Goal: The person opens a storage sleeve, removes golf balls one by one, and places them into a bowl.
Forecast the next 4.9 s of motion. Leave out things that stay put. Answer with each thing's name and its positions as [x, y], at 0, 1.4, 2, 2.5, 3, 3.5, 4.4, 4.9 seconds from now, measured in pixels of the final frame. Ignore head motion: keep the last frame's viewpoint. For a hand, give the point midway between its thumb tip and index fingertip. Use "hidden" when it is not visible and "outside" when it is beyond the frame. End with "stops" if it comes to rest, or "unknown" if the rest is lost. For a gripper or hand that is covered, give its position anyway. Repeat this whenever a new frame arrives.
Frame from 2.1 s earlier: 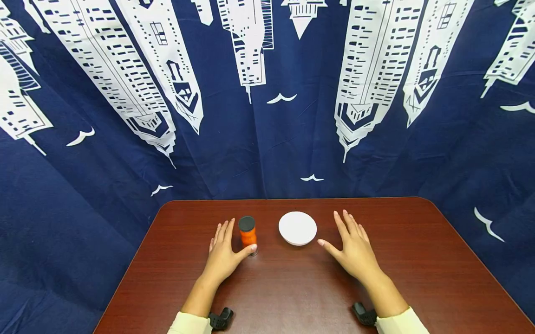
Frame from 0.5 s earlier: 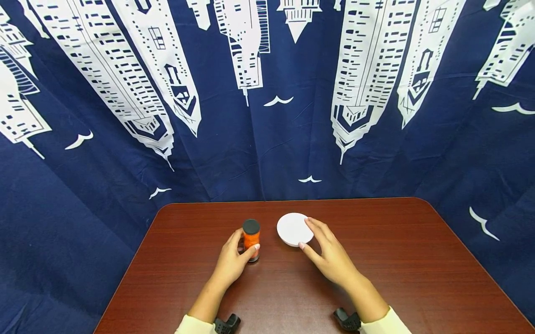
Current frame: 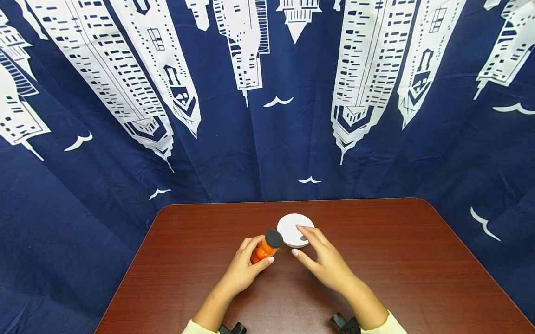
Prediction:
clear plastic sleeve: [265, 250] [276, 261] [276, 261] [276, 260] [268, 252] [263, 246] stops
black sleeve cap: [273, 238] [292, 255] [293, 255] [292, 252] [303, 243] [317, 239] [325, 245] [327, 250]
orange golf ball: [268, 246] [282, 258] [283, 260] [283, 257] [275, 247] [268, 240] stops
orange golf ball: [262, 253] [271, 263] [272, 263] [271, 262] [265, 254] [261, 249] stops
orange golf ball: [256, 259] [262, 267] [263, 268] [263, 266] [257, 260] [253, 257] stops
left hand: [277, 247] [289, 261] [290, 262] [289, 260] [280, 251] [274, 245] stops
right hand: [300, 239] [294, 256] [295, 255] [294, 253] [305, 243] [320, 238] [328, 244] [330, 249]

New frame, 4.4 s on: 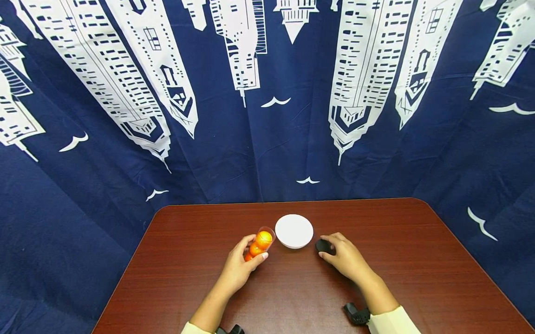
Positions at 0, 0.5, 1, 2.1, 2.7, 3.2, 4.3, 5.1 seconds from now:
clear plastic sleeve: [259, 246] [259, 245] [258, 245] [263, 245] [270, 248] [272, 250] [273, 250] [269, 247]
orange golf ball: [263, 239] [263, 239] [262, 238] [271, 241] [278, 247] [281, 251] [289, 251] [292, 243]
orange golf ball: [256, 249] [256, 248] [255, 247] [259, 247] [263, 248] [266, 250] [273, 250] [261, 248]
right hand: [326, 245] [328, 250] [328, 245] [314, 239] [299, 248] [296, 252] [295, 252] [298, 243]

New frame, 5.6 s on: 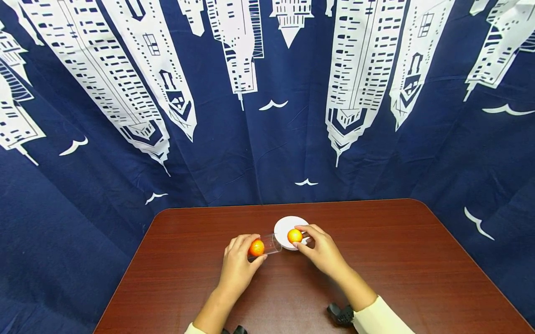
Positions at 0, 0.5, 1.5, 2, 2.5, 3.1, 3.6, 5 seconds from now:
orange golf ball: [257, 248] [258, 249] [258, 249] [257, 249] [254, 247] [253, 242] [259, 242] [285, 245]
orange golf ball: [250, 250] [251, 251] [250, 251] [250, 251] [246, 251] hidden hidden [269, 244]
right hand: [301, 236] [298, 234] [294, 237] [294, 237] [296, 231] [299, 230] [294, 240] [291, 245]

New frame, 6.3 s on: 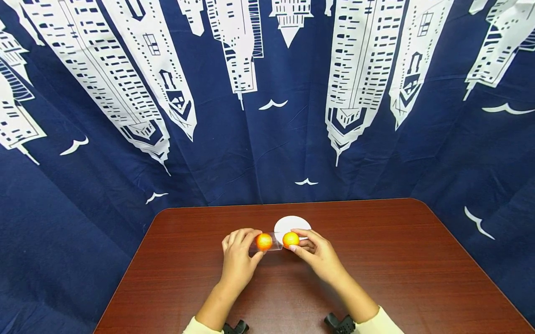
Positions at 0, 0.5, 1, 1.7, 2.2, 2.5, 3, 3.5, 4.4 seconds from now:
orange golf ball: [291, 240] [294, 233] [288, 229] [284, 227] [282, 232] stops
orange golf ball: [264, 242] [262, 241] [261, 241] [253, 244] [250, 249] [251, 249] [250, 249] [247, 247] hidden
right hand: [297, 240] [300, 232] [294, 228] [289, 228] [288, 231] [289, 234] [289, 233] [290, 230] [294, 232]

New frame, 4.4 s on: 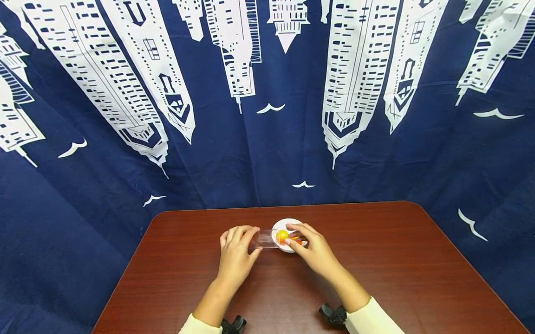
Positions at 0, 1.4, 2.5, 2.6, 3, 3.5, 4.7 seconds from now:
orange golf ball: hidden [282, 243] [286, 235] [288, 233] [290, 231] [287, 237] [287, 243]

